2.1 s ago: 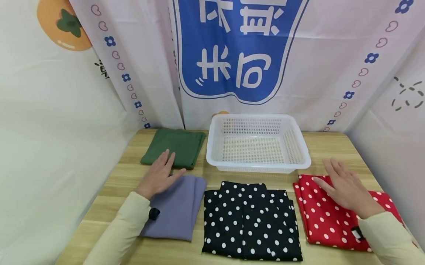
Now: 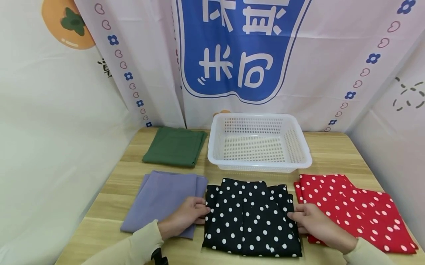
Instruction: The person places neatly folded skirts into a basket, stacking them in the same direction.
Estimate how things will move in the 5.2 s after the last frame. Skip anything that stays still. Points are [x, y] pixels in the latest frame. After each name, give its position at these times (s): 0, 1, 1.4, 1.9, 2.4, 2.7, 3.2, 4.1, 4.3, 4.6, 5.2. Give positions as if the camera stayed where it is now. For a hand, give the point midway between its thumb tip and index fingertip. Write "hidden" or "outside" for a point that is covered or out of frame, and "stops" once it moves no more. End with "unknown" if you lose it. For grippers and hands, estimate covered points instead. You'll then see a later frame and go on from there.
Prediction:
black polka dot skirt: [251, 218] [251, 187] [253, 144] [257, 137] [256, 145] stops
red polka dot skirt: [349, 213] [349, 213] [349, 213] [349, 213] [349, 213] [349, 213] [349, 213] [339, 211] [328, 212] [307, 214] [265, 210]
left hand: [205, 210] [196, 177] [205, 136] [215, 129] [214, 127] [214, 133] unknown
right hand: [280, 212] [286, 176] [285, 135] [284, 128] [288, 132] [303, 133] [329, 187] [320, 204] [311, 206] [289, 208] [248, 204]

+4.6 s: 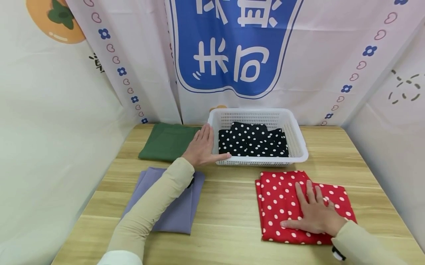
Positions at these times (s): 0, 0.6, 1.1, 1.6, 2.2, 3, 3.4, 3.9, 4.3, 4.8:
red polka dot skirt: [303, 208] [262, 206] [256, 205] [258, 204] [258, 204] [259, 205] [261, 206] [260, 187] [259, 152] [257, 130]
right hand: [286, 203] [244, 200] [245, 195] [291, 183] [295, 193] [287, 193] [297, 191] [301, 171] [294, 138] [286, 117]

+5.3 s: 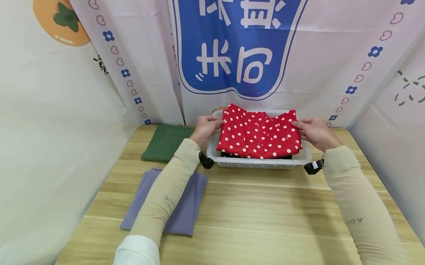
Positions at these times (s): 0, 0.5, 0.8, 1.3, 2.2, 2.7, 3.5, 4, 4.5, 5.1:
red polka dot skirt: [259, 133] [255, 142] stops
purple skirt: [169, 203] [169, 203] [169, 203] [169, 203] [168, 202] [170, 201] [193, 201] [225, 205] [238, 207] [236, 206]
left hand: [217, 120] [201, 122] [185, 135] [171, 164] [173, 193] [176, 193] [199, 193] [231, 197] [243, 196] [197, 172]
right hand: [286, 122] [296, 121] [294, 127] [285, 138] [280, 141] unknown

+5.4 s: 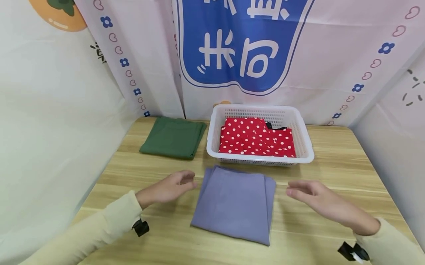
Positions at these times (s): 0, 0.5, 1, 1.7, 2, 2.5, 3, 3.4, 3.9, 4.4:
purple skirt: [235, 205] [235, 205] [236, 204] [243, 208] [245, 195] [249, 152] [253, 128] [256, 130] [255, 135] [253, 137]
left hand: [191, 177] [195, 187] [209, 189] [206, 192] [203, 176] [210, 137] [218, 115] [223, 117] [221, 121] [182, 112]
right hand: [281, 185] [272, 198] [256, 199] [268, 195] [273, 179] [270, 140] [273, 115] [276, 118] [279, 124] [296, 116]

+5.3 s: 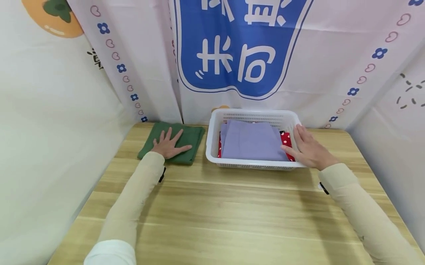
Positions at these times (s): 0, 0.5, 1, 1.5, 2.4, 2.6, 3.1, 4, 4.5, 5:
dark green skirt: [173, 143] [173, 143] [173, 159] [177, 196] [235, 209] [247, 211] [249, 212] [250, 212] [251, 216] [252, 222]
left hand: [180, 138] [182, 142] [184, 158] [189, 192] [250, 204] [260, 207] [222, 197] [211, 196] [217, 193] [211, 194]

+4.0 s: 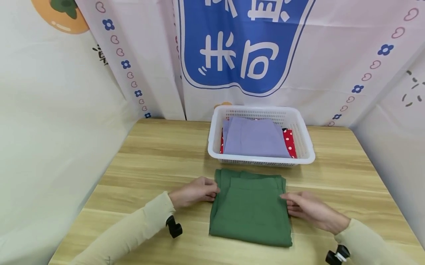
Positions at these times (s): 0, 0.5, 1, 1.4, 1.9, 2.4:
dark green skirt: [251, 207] [251, 211] [252, 216] [252, 195] [250, 144] [255, 130]
left hand: [212, 191] [219, 189] [213, 189] [209, 169] [210, 127] [221, 113]
right hand: [274, 198] [271, 197] [280, 199] [284, 177] [274, 132] [277, 118]

